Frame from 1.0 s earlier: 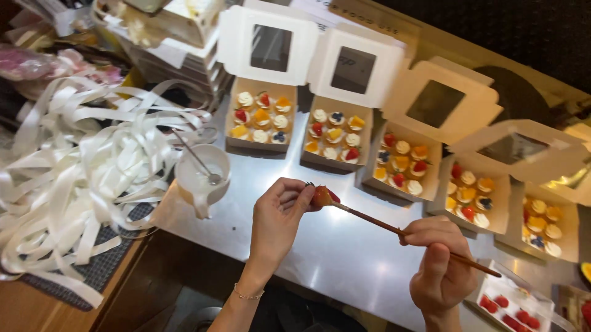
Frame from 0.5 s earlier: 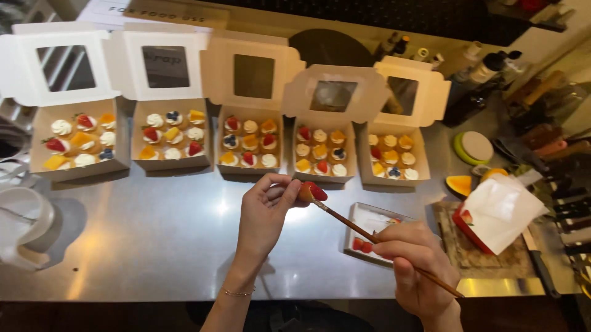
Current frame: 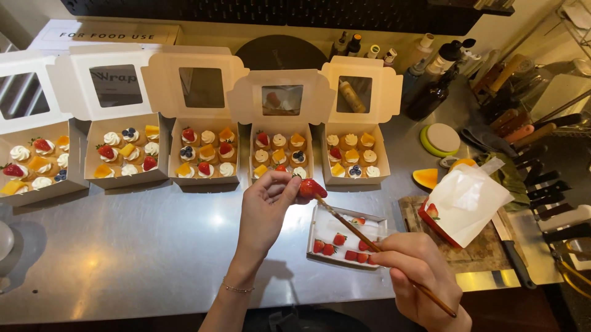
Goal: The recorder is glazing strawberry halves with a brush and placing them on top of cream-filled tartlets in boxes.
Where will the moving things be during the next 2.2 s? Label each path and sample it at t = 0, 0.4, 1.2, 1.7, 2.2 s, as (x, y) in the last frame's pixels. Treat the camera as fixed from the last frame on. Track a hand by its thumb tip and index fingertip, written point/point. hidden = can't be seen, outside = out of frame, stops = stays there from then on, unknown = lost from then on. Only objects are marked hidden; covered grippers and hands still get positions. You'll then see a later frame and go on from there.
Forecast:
wooden-handled glazing brush: (384, 255) (421, 220) (463, 157) (394, 125) (397, 146)
red strawberry half: (311, 190) (330, 175) (355, 139) (367, 134) (370, 134)
left hand: (299, 183)/(298, 182) (318, 169)/(320, 168) (347, 134)/(347, 131) (367, 124)/(367, 125) (372, 142)/(362, 136)
right hand: (386, 267)/(378, 257) (428, 226)/(415, 225) (487, 134)/(472, 150) (368, 128)/(370, 120) (370, 128)/(374, 129)

